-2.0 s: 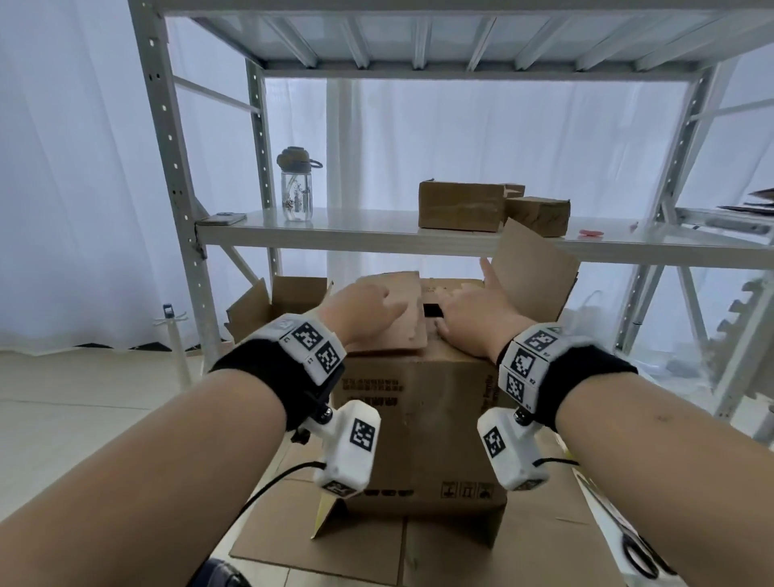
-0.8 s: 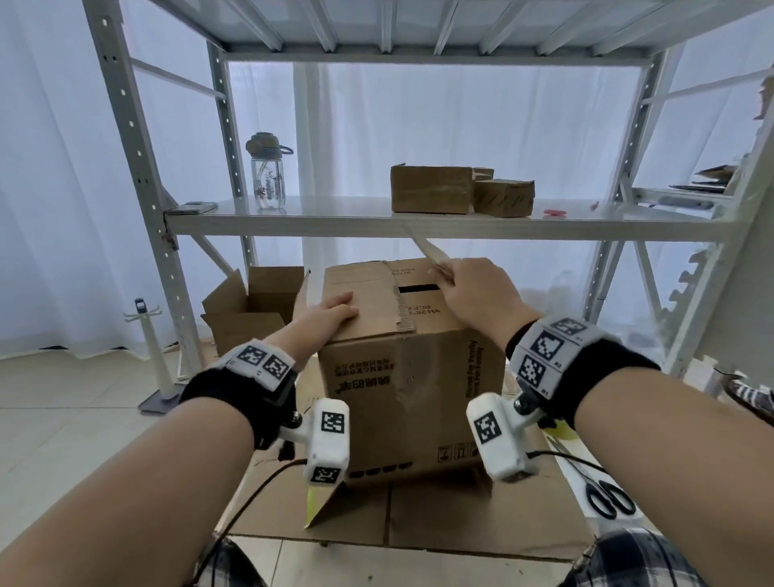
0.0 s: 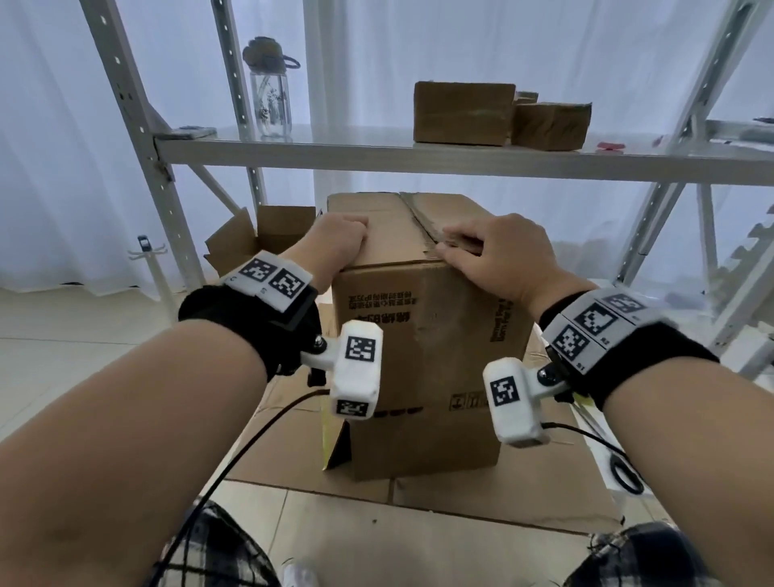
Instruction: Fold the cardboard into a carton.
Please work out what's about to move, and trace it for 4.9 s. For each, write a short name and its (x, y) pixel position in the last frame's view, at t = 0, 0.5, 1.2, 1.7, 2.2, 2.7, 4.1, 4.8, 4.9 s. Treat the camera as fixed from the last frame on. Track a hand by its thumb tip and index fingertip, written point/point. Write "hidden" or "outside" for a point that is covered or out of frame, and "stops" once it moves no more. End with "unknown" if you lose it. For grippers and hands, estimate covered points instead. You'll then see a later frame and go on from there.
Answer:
large printed cardboard carton: (423, 333) (421, 324) (435, 304) (428, 313) (413, 336) (406, 337) (404, 300) (408, 325) (408, 326)
left hand: (362, 227)/(383, 225) (359, 224)/(373, 218) (380, 212)/(354, 201) (373, 208)/(371, 212) (353, 258)/(347, 261) (382, 282)/(370, 253) (366, 232)/(351, 230) (377, 270)/(360, 271) (378, 269)/(361, 274)
right hand: (431, 237)/(436, 228) (491, 236)/(542, 216) (484, 233)/(483, 235) (516, 254)/(506, 245) (473, 278)/(474, 272) (446, 285)/(451, 279) (455, 230)/(462, 214) (447, 267)/(452, 266) (448, 268)/(453, 274)

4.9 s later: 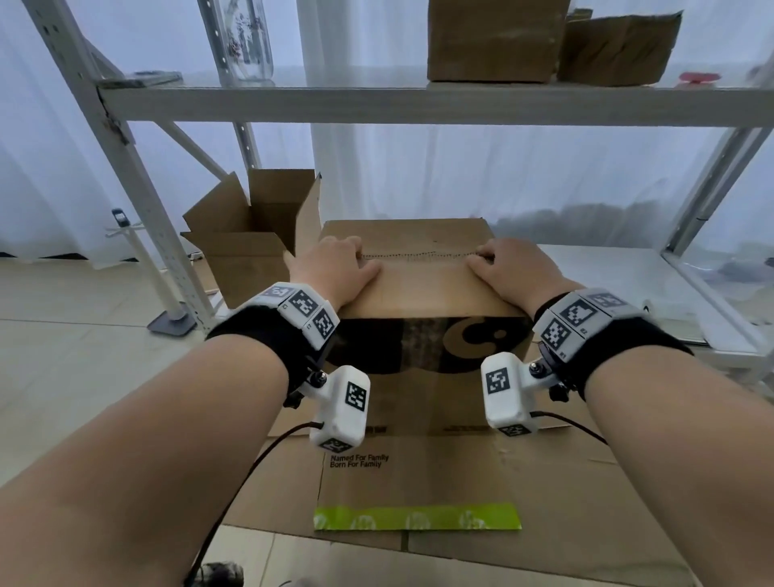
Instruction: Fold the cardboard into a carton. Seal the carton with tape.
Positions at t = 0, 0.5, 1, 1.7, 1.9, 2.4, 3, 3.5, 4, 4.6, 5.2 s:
large printed cardboard carton: (417, 333) (435, 318) (419, 331) stops
yellowish tape roll: (643, 403) (643, 403) (643, 403) (647, 392) (642, 378) (606, 257) (380, 245) (404, 243) (398, 265) (388, 265) (376, 264)
left hand: (378, 259)/(357, 264) (449, 228)/(428, 215) (627, 344)/(618, 339) (588, 372)/(587, 373) (601, 364)/(597, 354) (606, 166)/(596, 173) (366, 160)/(345, 223) (380, 159)/(363, 233) (401, 180)/(365, 244) (369, 181)/(371, 237) (350, 177)/(366, 223)
right hand: (472, 255)/(477, 262) (514, 246)/(513, 224) (672, 379)/(664, 372) (642, 408)/(632, 395) (656, 384)/(632, 367) (628, 173)/(615, 218) (415, 233)/(395, 233) (435, 236)/(439, 239) (412, 240)/(416, 262) (411, 247)/(413, 268) (414, 253)/(408, 262)

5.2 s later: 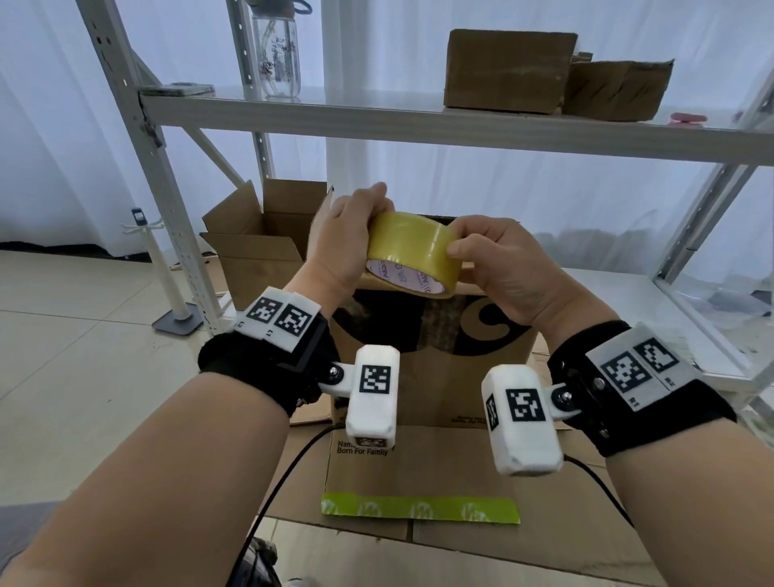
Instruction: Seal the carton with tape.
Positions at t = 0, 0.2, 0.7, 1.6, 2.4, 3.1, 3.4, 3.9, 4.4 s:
yellowish tape roll: (412, 254) (418, 251) (432, 254) (431, 265) (424, 253) (445, 256) (455, 269) stops
left hand: (387, 181)/(399, 222) (399, 182)/(401, 227) (425, 170)/(428, 220) (422, 200)/(420, 240) (404, 185)/(395, 232) (434, 182)/(452, 194) (434, 205)/(437, 215) (424, 213)/(439, 218) (420, 214)/(436, 223)
right hand: (443, 248)/(436, 257) (446, 242)/(442, 254) (436, 243)/(436, 260) (435, 245)/(436, 262) (444, 246)/(442, 263) (473, 200)/(444, 207) (487, 183)/(462, 231) (477, 215)/(467, 236) (476, 220)/(464, 242)

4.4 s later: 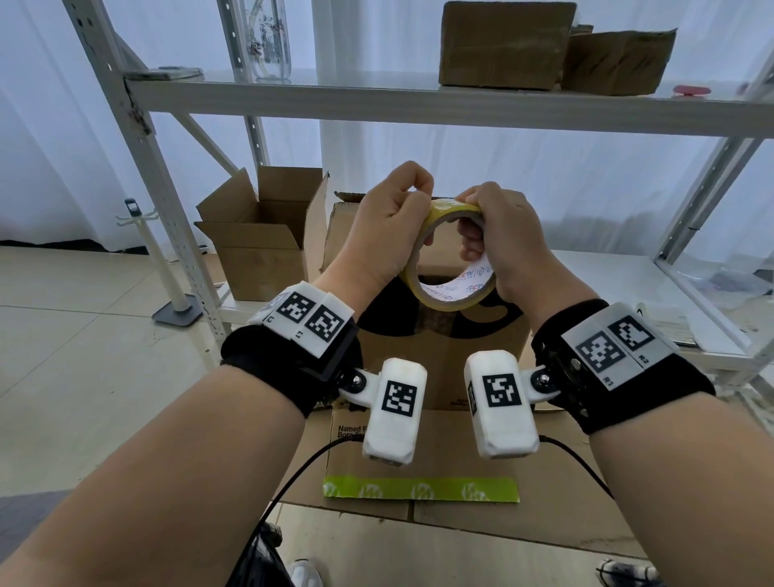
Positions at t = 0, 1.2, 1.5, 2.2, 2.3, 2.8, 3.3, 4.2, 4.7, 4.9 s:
yellowish tape roll: (449, 255) (455, 255) (462, 246) (444, 265) (443, 268) (440, 271) (440, 272) (437, 272) (461, 247) (454, 218)
left hand: (413, 194)/(430, 203) (411, 194)/(433, 200) (427, 189)/(453, 182) (402, 171)/(440, 203) (404, 170)/(443, 210) (405, 171)/(438, 215) (408, 177)/(411, 227) (392, 168)/(423, 217) (424, 186)/(435, 188) (433, 181)/(429, 141)
right hand: (471, 199)/(459, 222) (472, 194)/(465, 217) (477, 180)/(461, 205) (456, 210)/(438, 236) (454, 213)/(433, 238) (450, 218)/(431, 242) (448, 224)/(432, 245) (445, 219)/(425, 242) (462, 176)/(458, 204) (507, 129)/(500, 161)

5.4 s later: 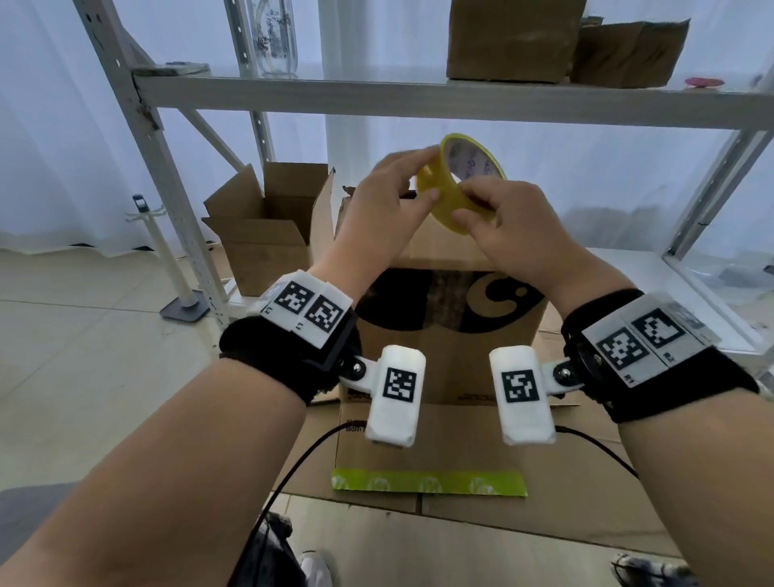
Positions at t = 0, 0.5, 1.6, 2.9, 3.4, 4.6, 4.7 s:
yellowish tape roll: (461, 182) (456, 203) (450, 215) (451, 207) (448, 208) (448, 184) (442, 175)
left hand: (436, 187)/(434, 146) (426, 187)/(427, 178) (423, 202)/(424, 189) (421, 202)/(420, 202) (413, 201)/(411, 205) (395, 163)/(390, 171) (388, 158)/(385, 166)
right hand: (452, 212)/(444, 204) (450, 211)/(438, 207) (447, 205)/(439, 201) (449, 206)/(439, 200) (445, 201)/(441, 193) (423, 172)/(424, 165) (419, 163)/(424, 161)

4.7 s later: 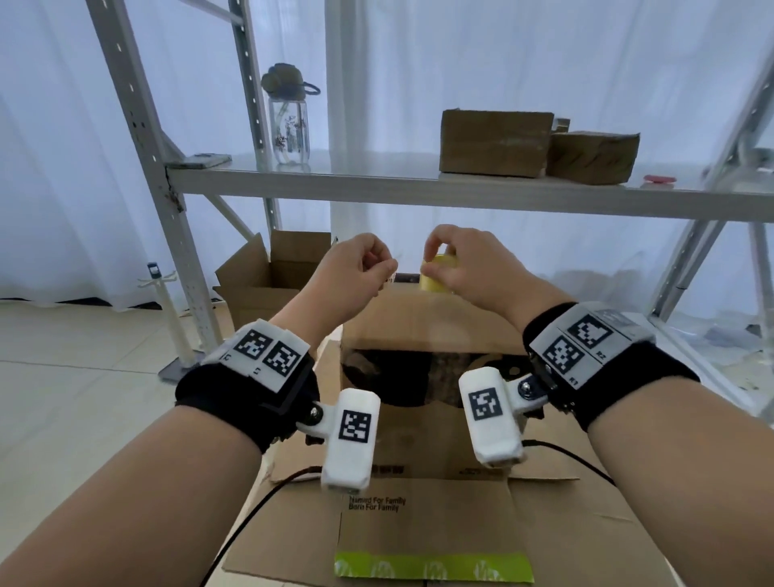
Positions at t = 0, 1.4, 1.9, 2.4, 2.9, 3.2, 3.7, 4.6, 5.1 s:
large printed cardboard carton: (433, 375) (469, 402) (477, 418) (478, 421) (478, 421) (481, 422) (480, 420) (468, 428) (463, 431)
yellowish tape roll: (440, 274) (486, 310) (524, 334) (514, 334) (531, 335) (542, 335) (510, 338) (464, 334) (457, 345)
left hand: (394, 260)/(392, 266) (409, 336)/(390, 316) (419, 343)/(394, 334) (425, 336)/(408, 315) (411, 340)/(410, 321) (421, 345)/(424, 335) (421, 384)/(417, 347) (424, 365)/(411, 348) (399, 349)/(413, 346)
right hand: (421, 263)/(424, 262) (492, 307)/(490, 290) (495, 345)/(494, 332) (494, 331)/(491, 325) (506, 333)/(502, 326) (520, 329)/(516, 323) (501, 330)/(497, 323) (429, 301)/(438, 320) (414, 313)/(427, 324)

